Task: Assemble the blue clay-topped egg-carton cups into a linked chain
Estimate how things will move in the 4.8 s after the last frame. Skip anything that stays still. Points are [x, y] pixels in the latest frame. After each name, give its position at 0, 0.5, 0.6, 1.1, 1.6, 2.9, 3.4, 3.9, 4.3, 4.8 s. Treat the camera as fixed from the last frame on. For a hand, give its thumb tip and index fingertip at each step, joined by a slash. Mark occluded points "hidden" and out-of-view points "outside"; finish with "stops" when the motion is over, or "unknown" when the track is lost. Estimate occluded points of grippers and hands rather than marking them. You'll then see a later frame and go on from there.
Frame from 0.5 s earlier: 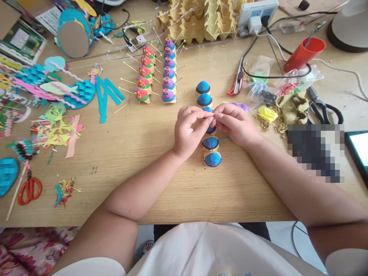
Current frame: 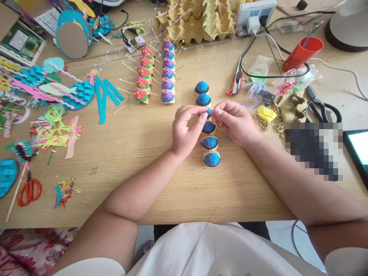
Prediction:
right hand: [215, 109]/[215, 116] [214, 107]/[216, 113] [214, 106]/[216, 113] [218, 99]/[215, 121] [213, 106]/[212, 122] [214, 109]/[213, 124] [212, 112]/[213, 117] [211, 111]/[213, 119] [210, 112]/[211, 118] [209, 114]/[210, 118]

